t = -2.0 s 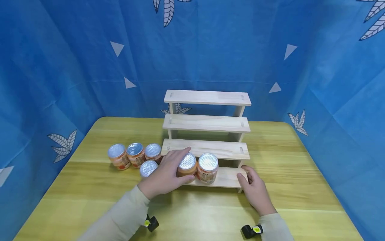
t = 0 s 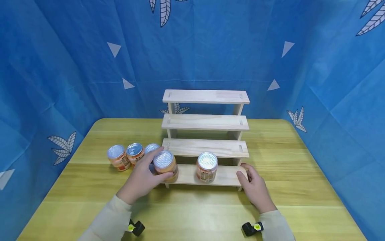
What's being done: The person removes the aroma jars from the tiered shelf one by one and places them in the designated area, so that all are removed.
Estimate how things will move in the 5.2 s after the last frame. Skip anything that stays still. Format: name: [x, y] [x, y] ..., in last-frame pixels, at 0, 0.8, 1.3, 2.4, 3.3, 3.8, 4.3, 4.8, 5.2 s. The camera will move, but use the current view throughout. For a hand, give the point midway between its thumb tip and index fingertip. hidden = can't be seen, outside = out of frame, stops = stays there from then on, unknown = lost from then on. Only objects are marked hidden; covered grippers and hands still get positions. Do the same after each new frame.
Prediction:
orange aroma jar with silver lid: [165, 165] [160, 164] [148, 161] [119, 168] [130, 171] stops
left hand: [171, 159] [163, 157] [153, 153] [122, 159] [135, 162] [136, 164] [135, 160] [161, 155] [189, 157]

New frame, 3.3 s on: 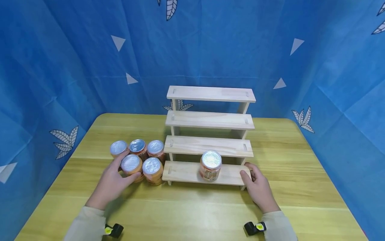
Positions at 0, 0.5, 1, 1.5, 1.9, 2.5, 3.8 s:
peach labeled aroma jar with silver lid: [211, 165] [211, 165] [211, 165] [211, 165] [211, 165] [210, 166] [197, 165]
left hand: [137, 159] [139, 161] [138, 157] [164, 153] [192, 155] [207, 162] [202, 160]

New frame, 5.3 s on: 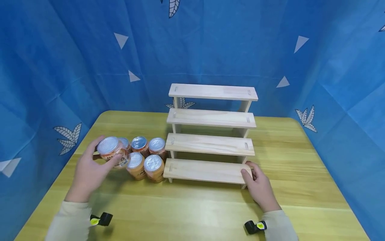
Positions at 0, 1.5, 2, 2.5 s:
peach labeled aroma jar with silver lid: [113, 152] [117, 164] stops
left hand: [115, 145] [119, 157] [119, 154] [131, 155]

